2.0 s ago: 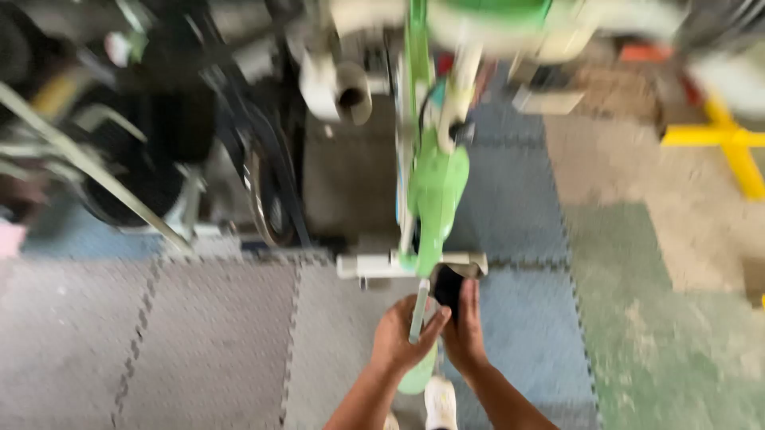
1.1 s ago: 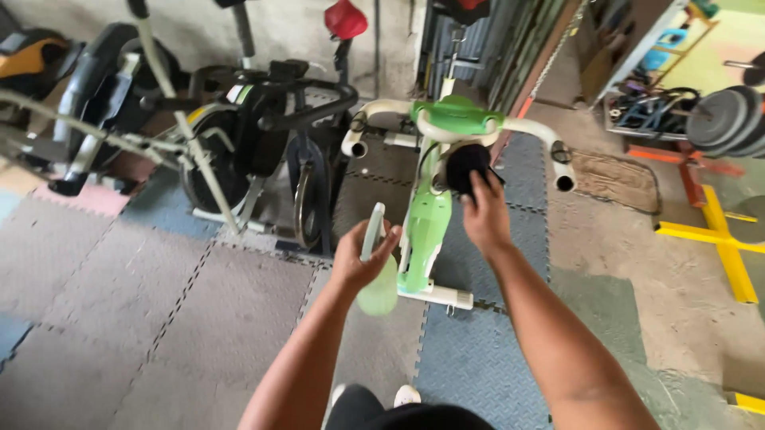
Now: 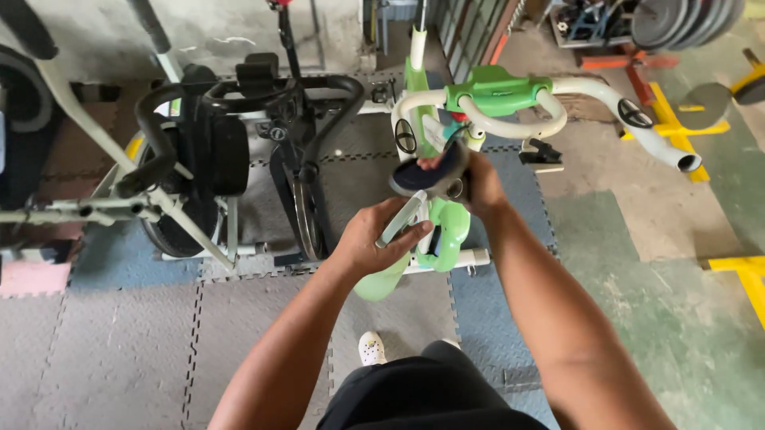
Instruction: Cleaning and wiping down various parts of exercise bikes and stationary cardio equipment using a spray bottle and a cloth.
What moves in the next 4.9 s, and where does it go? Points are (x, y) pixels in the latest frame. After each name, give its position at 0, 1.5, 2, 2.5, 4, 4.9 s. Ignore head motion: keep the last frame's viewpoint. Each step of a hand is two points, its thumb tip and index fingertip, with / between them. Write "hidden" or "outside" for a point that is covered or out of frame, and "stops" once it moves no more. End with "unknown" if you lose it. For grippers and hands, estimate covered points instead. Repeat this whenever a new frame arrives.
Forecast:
green spray bottle: (386, 263) (388, 244) (398, 246) (355, 253) (352, 280) (322, 277)
black and grey cloth: (430, 174) (423, 171) (452, 181) (409, 172) (405, 176) (377, 200)
left hand: (428, 227)/(417, 214) (405, 207)/(395, 199) (417, 214)/(407, 214) (393, 229)/(385, 225) (383, 249)/(376, 242) (355, 255)/(356, 244)
right hand: (464, 147)/(438, 161) (451, 160)/(418, 165) (491, 155)/(456, 174) (423, 200)/(403, 195) (389, 231)/(424, 172) (377, 203)/(395, 217)

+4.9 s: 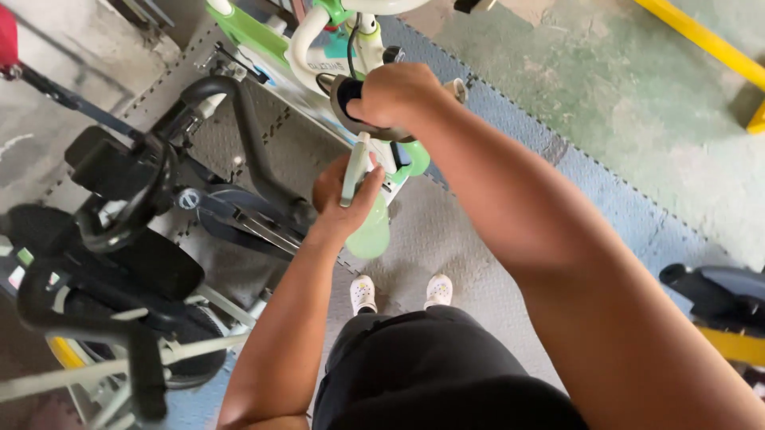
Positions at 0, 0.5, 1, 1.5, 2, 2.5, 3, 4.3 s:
green spray bottle: (365, 215) (352, 209) (348, 204) (352, 199) (346, 205) (334, 197) (305, 165) (269, 123)
black and grey cloth: (355, 105) (424, 86) (400, 85) (370, 87) (428, 75) (294, 80) (297, 57) (256, 22)
left hand: (379, 171)/(372, 161) (376, 171)/(371, 158) (369, 165)/(366, 152) (360, 160)/(356, 147) (353, 168)/(343, 151) (337, 159)/(324, 146) (305, 127)/(290, 112) (279, 73)/(250, 74)
right hand: (358, 108)/(385, 108) (412, 114)/(395, 86) (395, 103)/(400, 91) (361, 122)/(370, 106) (424, 77)/(419, 86) (292, 31)/(293, 50) (330, 77)/(295, 70) (278, 56)/(236, 21)

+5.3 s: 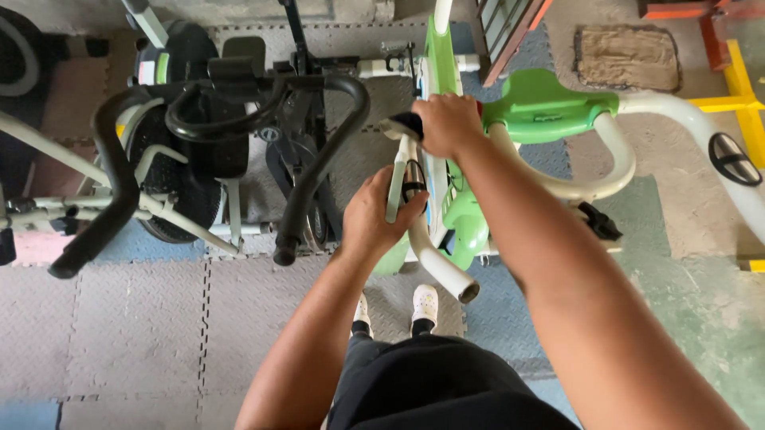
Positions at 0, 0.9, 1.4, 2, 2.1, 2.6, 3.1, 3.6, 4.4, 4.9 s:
black and grey cloth: (412, 124) (410, 137) (412, 129) (433, 163) (446, 160) (431, 129) (434, 107) (401, 126) (413, 126) (438, 115)
right hand: (423, 133)/(421, 119) (415, 145)/(400, 134) (414, 144)/(401, 125) (434, 183)/(436, 163) (438, 166)/(425, 171) (439, 109)/(431, 109) (425, 145)/(432, 126) (416, 137)/(414, 124) (427, 140)/(411, 125) (477, 131)/(438, 103)

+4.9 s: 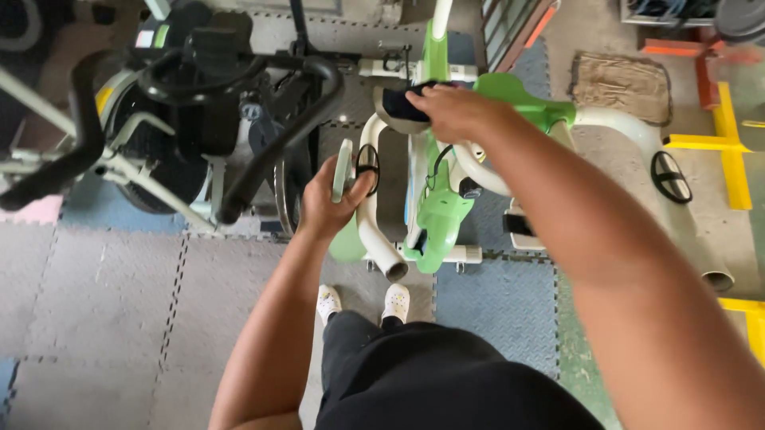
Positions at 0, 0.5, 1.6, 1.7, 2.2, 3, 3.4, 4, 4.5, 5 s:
green spray bottle: (345, 217) (355, 227) (391, 288) (406, 284) (520, 214) (397, 117) (401, 88) (425, 81) (444, 77) (440, 105)
black and grey cloth: (409, 105) (418, 105) (408, 119) (397, 116) (369, 109) (450, 96) (543, 77) (494, 57) (484, 62) (481, 68)
left hand: (370, 177)/(356, 159) (382, 177)/(363, 163) (419, 260)/(408, 239) (431, 248)/(416, 230) (554, 170)/(529, 144) (447, 89)/(443, 67) (437, 81)/(442, 64) (495, 82)/(479, 62) (516, 18)/(479, 23) (514, 36)/(477, 42)
right hand: (445, 124)/(411, 93) (443, 132)/(414, 104) (420, 143)/(426, 136) (414, 128)/(408, 116) (403, 130)/(402, 135) (469, 108)/(454, 85) (563, 81)/(551, 69) (505, 63)/(497, 55) (500, 70)/(489, 59) (484, 77)/(475, 72)

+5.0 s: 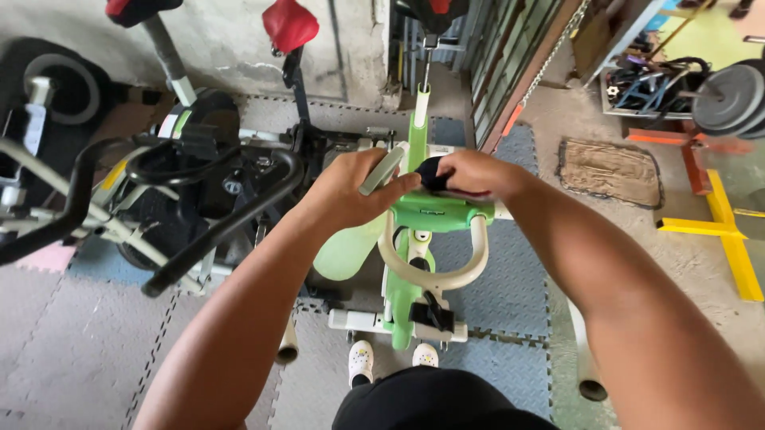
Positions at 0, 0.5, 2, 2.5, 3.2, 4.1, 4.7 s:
green spray bottle: (355, 229) (332, 245) (351, 237) (413, 246) (416, 241) (391, 233) (402, 260)
black and grey cloth: (439, 177) (407, 182) (473, 185) (482, 219) (490, 215) (483, 207) (539, 215)
left hand: (414, 183)/(394, 179) (389, 197)/(368, 187) (416, 203)/(392, 191) (476, 238)/(444, 217) (457, 232)/(442, 213) (447, 216)/(427, 191) (467, 206)/(437, 193)
right hand: (440, 184)/(434, 179) (422, 197)/(415, 181) (487, 192)/(480, 182) (473, 225)/(471, 207) (488, 218)/(492, 199) (468, 195)/(466, 202) (515, 202)/(528, 217)

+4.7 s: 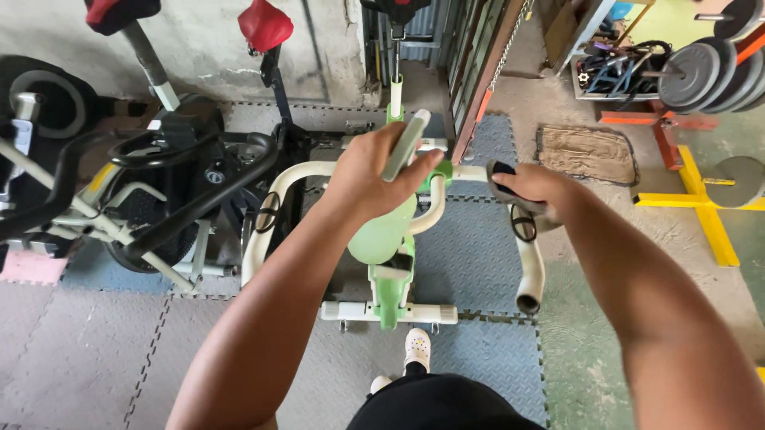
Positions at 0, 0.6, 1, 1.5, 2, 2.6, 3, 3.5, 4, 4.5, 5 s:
green spray bottle: (386, 215) (345, 323) (375, 356) (435, 354) (524, 349) (551, 375) outside outside (598, 334) (575, 258) (489, 222)
black and grey cloth: (516, 191) (472, 196) (516, 215) (507, 227) (542, 294) (537, 310) (580, 281) (503, 236) (469, 206) (542, 175) (475, 149)
left hand: (439, 161)/(415, 155) (385, 271)/(370, 261) (423, 318)/(407, 302) (479, 316)/(462, 309) (512, 309)/(504, 298) (538, 340)/(516, 320) (560, 399)/(542, 385) (574, 422)/(562, 414) (599, 300)/(584, 297) (567, 231)/(544, 230) (471, 198)/(453, 208)
right hand: (494, 180)/(507, 194) (469, 189)/(458, 173) (520, 205)/(517, 219) (514, 227)/(510, 208) (552, 305)/(543, 272) (536, 318)/(529, 292) (585, 286)/(585, 256) (498, 238)/(510, 208) (468, 208)/(458, 202) (549, 138)/(527, 150) (471, 111)/(451, 130)

